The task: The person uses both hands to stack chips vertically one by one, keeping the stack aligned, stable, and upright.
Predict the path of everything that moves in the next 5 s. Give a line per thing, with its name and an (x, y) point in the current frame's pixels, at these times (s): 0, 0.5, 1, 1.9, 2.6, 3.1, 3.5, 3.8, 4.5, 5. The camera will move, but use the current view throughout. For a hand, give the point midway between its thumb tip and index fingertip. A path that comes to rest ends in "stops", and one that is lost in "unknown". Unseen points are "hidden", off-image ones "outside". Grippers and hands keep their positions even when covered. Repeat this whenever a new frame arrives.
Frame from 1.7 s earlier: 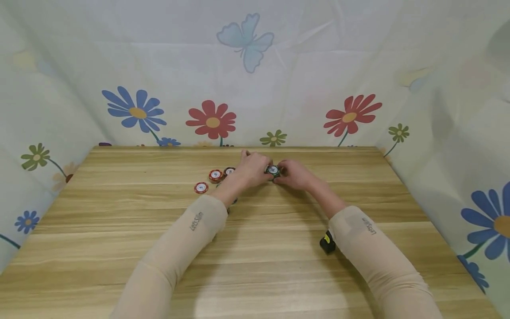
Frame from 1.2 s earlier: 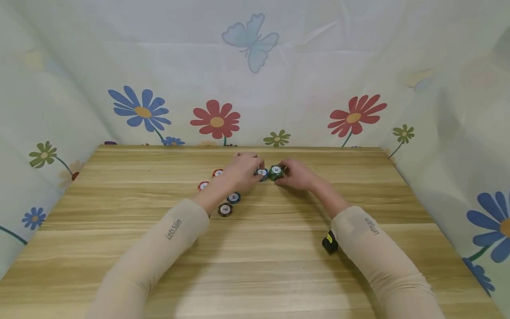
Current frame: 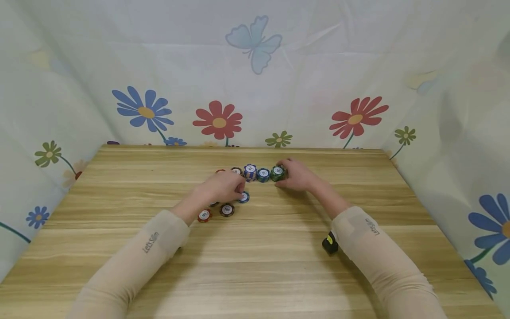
blue poker chip: (243, 197) (243, 196) (244, 196) (249, 191) (261, 173) stops
left hand: (246, 194) (246, 197) (246, 198) (251, 192) (263, 174) (266, 171) (267, 170) (265, 176) (265, 172) (258, 168)

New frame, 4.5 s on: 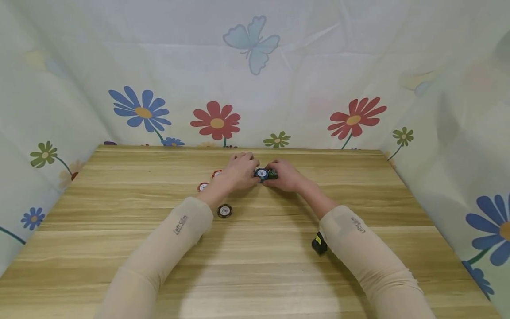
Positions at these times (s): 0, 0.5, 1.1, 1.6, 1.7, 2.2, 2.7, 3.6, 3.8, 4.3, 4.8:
brown poker chip: (225, 210) (225, 210) (225, 210) (225, 210) (225, 211) (226, 210) (225, 211) (221, 178) (221, 175) (227, 172) (230, 171)
left hand: (263, 173) (256, 169) (241, 178) (229, 205) (228, 208) (229, 212) (227, 211) (225, 181) (226, 178) (232, 174) (236, 171)
right hand: (269, 176) (268, 176) (264, 172) (253, 170) (251, 171) (242, 174) stops

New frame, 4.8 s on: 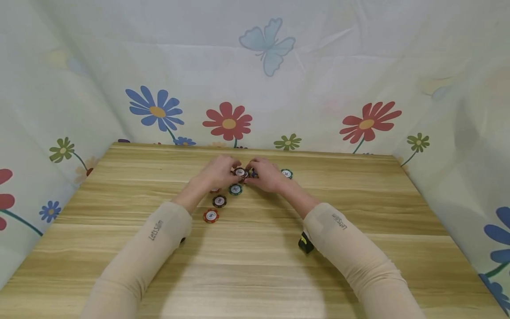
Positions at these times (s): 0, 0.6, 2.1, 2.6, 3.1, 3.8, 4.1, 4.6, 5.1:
red poker chip: (211, 215) (211, 215) (211, 215) (211, 215) (212, 218) (212, 215) (212, 215) (213, 194) (218, 180)
left hand: (246, 171) (245, 174) (242, 175) (223, 200) (220, 209) (217, 213) (216, 215) (218, 198) (223, 182)
right hand: (250, 175) (250, 175) (248, 174) (241, 174) (238, 176) stops

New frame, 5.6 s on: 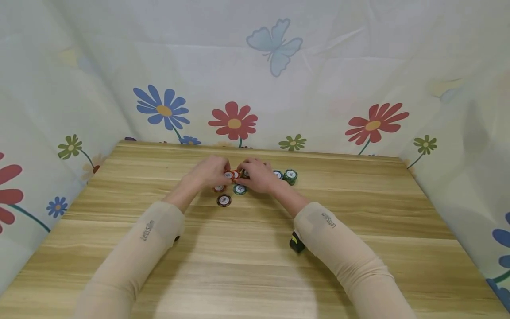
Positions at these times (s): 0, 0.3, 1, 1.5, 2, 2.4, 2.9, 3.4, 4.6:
left hand: (234, 176) (236, 175) (235, 176) (236, 175) (237, 176) (237, 176) (233, 186) (230, 198) (227, 203)
right hand: (241, 176) (242, 176) (242, 176) (242, 176) (242, 177) (242, 177) (243, 174) (246, 174) (256, 175)

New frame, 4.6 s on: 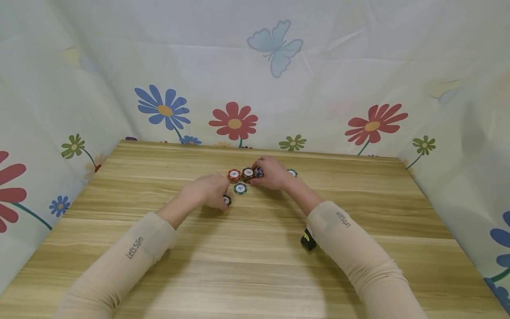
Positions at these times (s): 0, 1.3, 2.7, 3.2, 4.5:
brown poker chip: (226, 200) (238, 175) (246, 172) stops
left hand: (227, 203) (243, 178) (250, 173) (251, 173) (224, 187)

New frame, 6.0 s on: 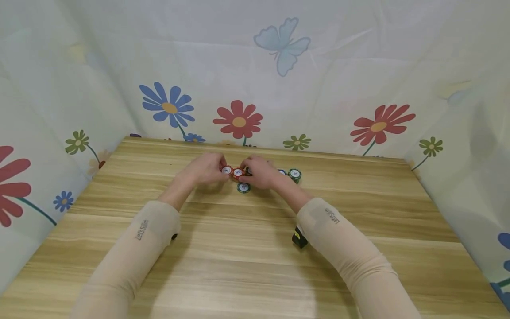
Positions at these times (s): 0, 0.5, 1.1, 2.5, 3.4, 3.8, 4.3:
red poker chip: (227, 170) (233, 172) (235, 171) stops
left hand: (231, 173) (237, 173) (237, 172) (239, 173) (242, 191) (251, 192) (252, 194)
right hand: (244, 174) (245, 174) (245, 174) (246, 174) (273, 160) (297, 166) (298, 175)

